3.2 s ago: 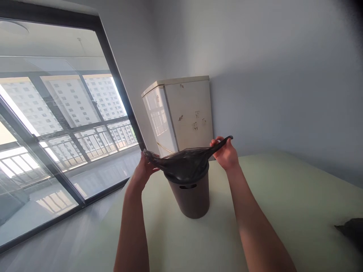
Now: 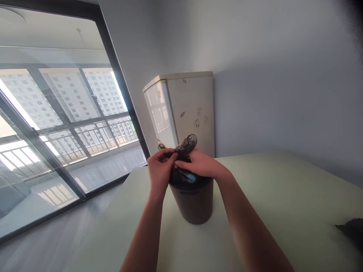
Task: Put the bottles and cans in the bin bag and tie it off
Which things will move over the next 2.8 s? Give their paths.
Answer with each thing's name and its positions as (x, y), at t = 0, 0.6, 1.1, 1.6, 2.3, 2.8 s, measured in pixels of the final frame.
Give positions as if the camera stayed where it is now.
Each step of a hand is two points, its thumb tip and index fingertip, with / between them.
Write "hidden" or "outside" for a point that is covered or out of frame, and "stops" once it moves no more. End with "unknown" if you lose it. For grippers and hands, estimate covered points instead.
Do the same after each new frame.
left hand: (179, 153)/(176, 151) (187, 159)/(188, 149) (181, 154)/(187, 156) (178, 151)/(182, 159) (177, 154)/(178, 152) (188, 159)/(189, 155)
right hand: (176, 162)/(175, 161) (185, 142)/(189, 147) (184, 141)/(191, 146) (185, 155)/(181, 155) (194, 147)/(200, 157) (197, 147)/(201, 155)

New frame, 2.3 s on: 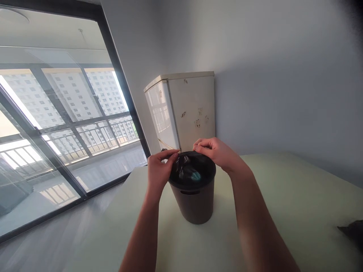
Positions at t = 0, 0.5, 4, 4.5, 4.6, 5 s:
black bin bag filled with bottles and cans: (191, 170) (195, 171) (338, 223) (339, 241) stops
left hand: (178, 154)/(179, 152) (188, 159)/(190, 155) (158, 149)/(164, 152) (162, 148)/(168, 154) (160, 147)/(168, 155) (183, 157)/(188, 158)
right hand: (194, 147)/(201, 157) (198, 147)/(202, 155) outside outside unknown

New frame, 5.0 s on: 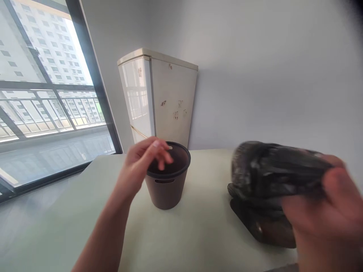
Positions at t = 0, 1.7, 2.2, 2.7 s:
empty black bin liner: hidden (134, 174) (160, 162) (211, 199)
left hand: (164, 144)/(168, 146) (118, 159)/(121, 171) (103, 130)/(114, 140) (172, 170)/(180, 162)

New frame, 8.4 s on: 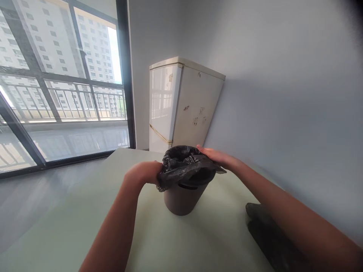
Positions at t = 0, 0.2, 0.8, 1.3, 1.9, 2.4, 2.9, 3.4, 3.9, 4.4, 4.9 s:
black bin bag filled with bottles and cans: (269, 236) (269, 236) (269, 236) (269, 236) (269, 236) (269, 236) (270, 235) (192, 183) (187, 179) (193, 177) (189, 181)
brown plastic waste bin: (183, 195) (183, 195) (183, 195) (184, 194) (240, 170) (253, 172) stops
empty black bin liner: (187, 168) (187, 167) (187, 174) (186, 169) (244, 155) (262, 161) stops
right hand: (197, 144)/(194, 156) (208, 171)/(200, 157) (212, 203)/(205, 204) (198, 188)/(198, 178) (247, 159)/(251, 159) (289, 168)/(291, 167) (284, 225)/(282, 228) (203, 187)/(205, 194) (199, 195)/(199, 188) (200, 192)/(204, 194) (192, 206)/(190, 193)

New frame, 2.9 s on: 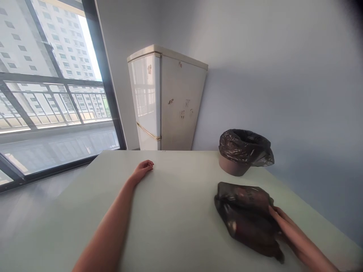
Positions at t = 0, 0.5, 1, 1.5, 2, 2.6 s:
black bin bag filled with bottles and cans: (247, 218) (176, 177) (171, 174) (177, 171) (175, 176) (178, 170)
left hand: (154, 166)/(153, 165) (158, 175)/(161, 173) (165, 179)/(167, 181) (170, 185)/(171, 183) (164, 181)/(167, 180) (152, 172)/(154, 171)
right hand: (265, 203)/(264, 205) (191, 179)/(193, 186) (186, 188)/(187, 180) (188, 185)/(192, 186) (181, 198)/(178, 187) (204, 171)/(200, 175)

